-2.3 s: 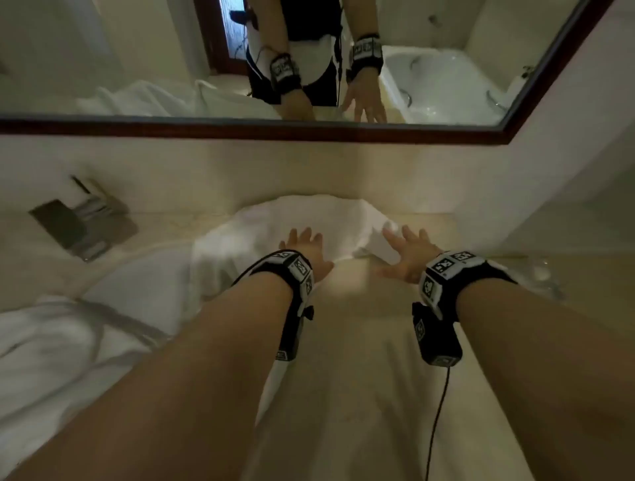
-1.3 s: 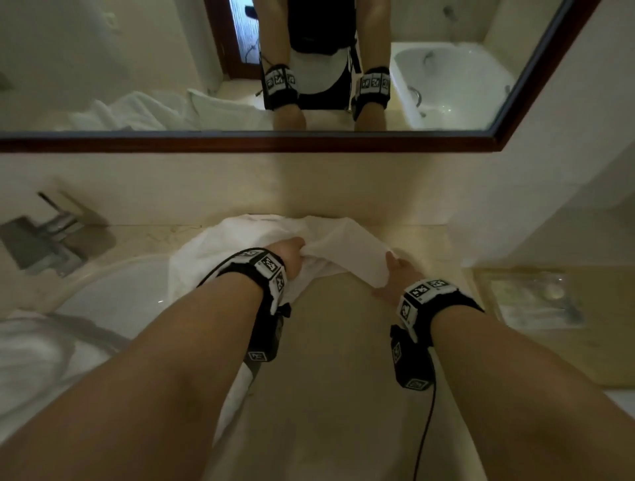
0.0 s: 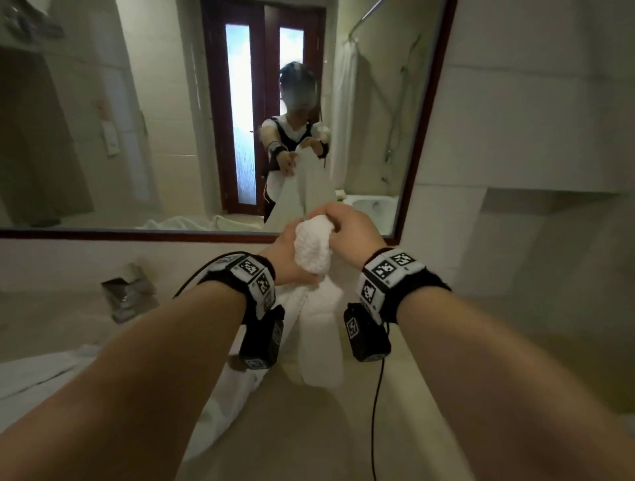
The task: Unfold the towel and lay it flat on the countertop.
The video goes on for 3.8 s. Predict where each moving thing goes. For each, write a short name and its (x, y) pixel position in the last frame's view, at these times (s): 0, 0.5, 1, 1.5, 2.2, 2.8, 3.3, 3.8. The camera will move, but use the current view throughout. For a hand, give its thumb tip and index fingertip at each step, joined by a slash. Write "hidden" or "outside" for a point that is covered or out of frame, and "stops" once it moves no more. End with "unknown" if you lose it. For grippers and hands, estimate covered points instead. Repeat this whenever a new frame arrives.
white embossed towel: (310, 312) (336, 301) (380, 303) (361, 381) (322, 384) (331, 406) (330, 414) (335, 369)
left hand: (325, 282)/(307, 225) (354, 220)/(349, 203) (364, 192)/(361, 172) (295, 300)/(291, 282) (298, 326)/(296, 315) (319, 343)/(318, 334) (312, 339)/(313, 335) (284, 285)/(281, 275)
right hand: (324, 229)/(309, 215) (343, 357)/(386, 317) (438, 291)/(433, 287) (409, 326)/(401, 304) (357, 347)/(359, 343) (362, 366)/(375, 363) (378, 375)/(378, 366) (382, 278)/(381, 275)

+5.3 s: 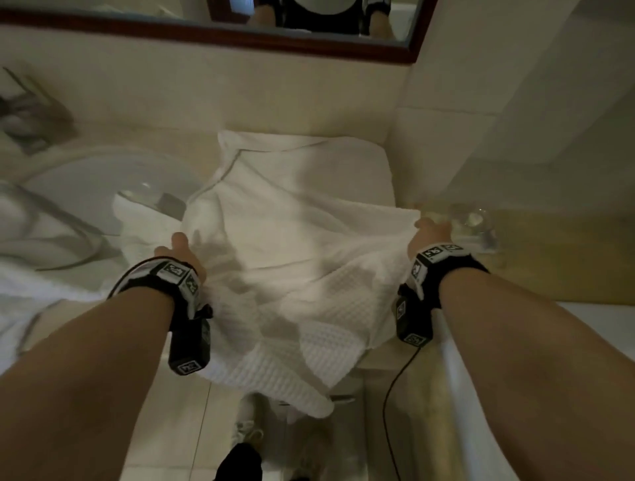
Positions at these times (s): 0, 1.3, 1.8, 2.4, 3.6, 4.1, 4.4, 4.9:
white embossed towel: (298, 258) (291, 282) (297, 285) (295, 281) (290, 281) (304, 291) (308, 296) (293, 290)
left hand: (190, 275)/(175, 249) (230, 326)/(234, 322) (212, 360)/(216, 329) (172, 352)/(158, 344) (194, 342)/(193, 312) (279, 369)/(297, 319) unknown
right hand: (413, 239)/(421, 226) (420, 332)/(430, 337) (372, 363)/(391, 335) (367, 347)/(378, 320) (381, 366)/(415, 360) (392, 399)/(409, 386) (458, 376)/(455, 382) (299, 369)/(312, 332)

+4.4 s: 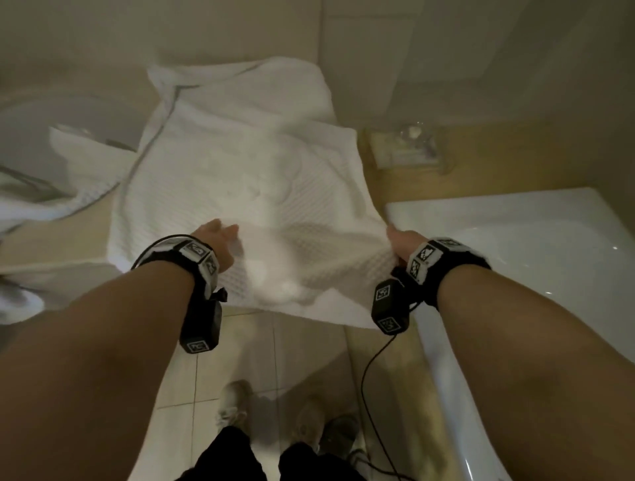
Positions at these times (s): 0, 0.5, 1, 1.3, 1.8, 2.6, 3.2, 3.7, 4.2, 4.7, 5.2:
white embossed towel: (256, 188) (241, 186) (227, 185) (221, 189) (238, 174) (216, 162) (198, 151) (230, 152) (214, 150) (247, 152) (246, 152)
right hand: (390, 229)/(393, 243) (257, 249)/(266, 222) (257, 247)/(269, 237) (252, 234)/(266, 219) (256, 177)/(263, 170) (214, 106)/(210, 99) (187, 83)/(184, 61) (244, 104)/(263, 86) (216, 100)/(234, 83) (272, 101)/(291, 83) (267, 101)/(293, 83)

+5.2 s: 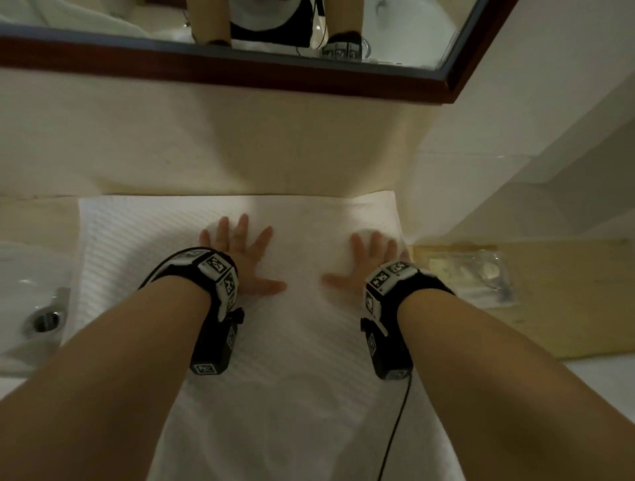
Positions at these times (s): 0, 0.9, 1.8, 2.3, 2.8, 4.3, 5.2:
white embossed towel: (283, 357) (256, 355) (290, 400) (284, 455) outside outside (241, 428)
left hand: (286, 286)/(268, 228) (235, 247)/(200, 200) (283, 361)/(256, 292) outside/(187, 420) outside outside (102, 459)/(79, 395)
right hand: (321, 275)/(354, 233) (287, 265)/(326, 230) (329, 329)/(348, 281) (352, 466)/(373, 385) outside/(373, 469) outside outside/(252, 429)

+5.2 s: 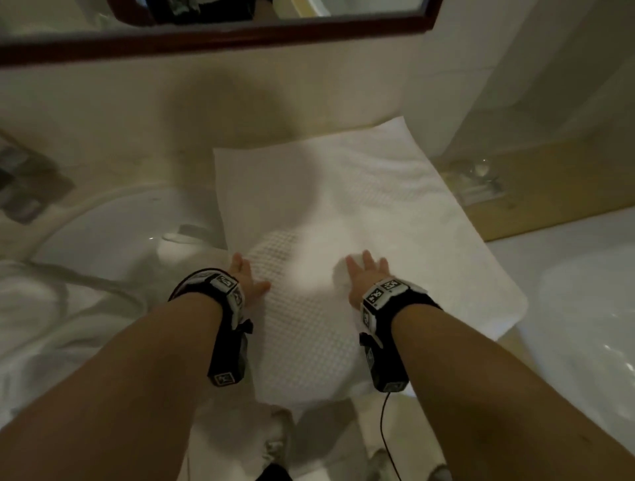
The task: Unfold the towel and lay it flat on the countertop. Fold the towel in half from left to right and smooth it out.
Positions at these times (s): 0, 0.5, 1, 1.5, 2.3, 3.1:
white embossed towel: (342, 253) (353, 266) (353, 280) (338, 291) (347, 276) (458, 283)
left hand: (266, 283)/(237, 259) (256, 314)/(252, 285) (251, 347)/(247, 320) (257, 349)/(250, 319) unknown
right hand: (354, 305)/(348, 257) (343, 343)/(355, 330) (271, 417)/(309, 388) (279, 392)/(300, 385) (397, 427)/(404, 418) (554, 380)/(555, 372)

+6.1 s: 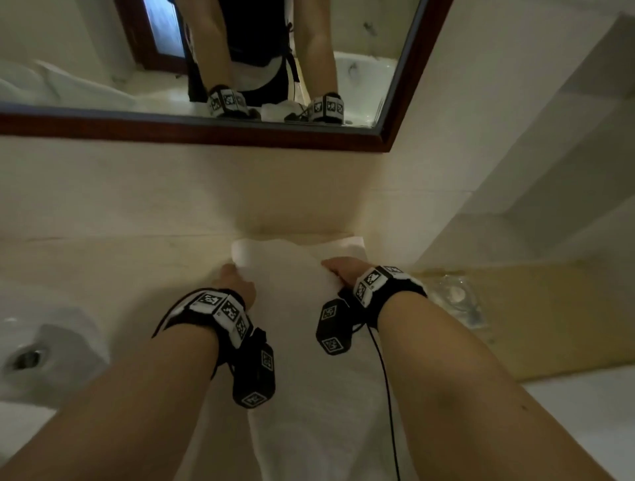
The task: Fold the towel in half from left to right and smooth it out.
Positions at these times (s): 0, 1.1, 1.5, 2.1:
white embossed towel: (313, 367) (326, 370) (324, 364) (311, 369)
right hand: (324, 267)/(319, 278) (351, 241)/(362, 242) (345, 243)/(357, 242) (340, 251)/(349, 255)

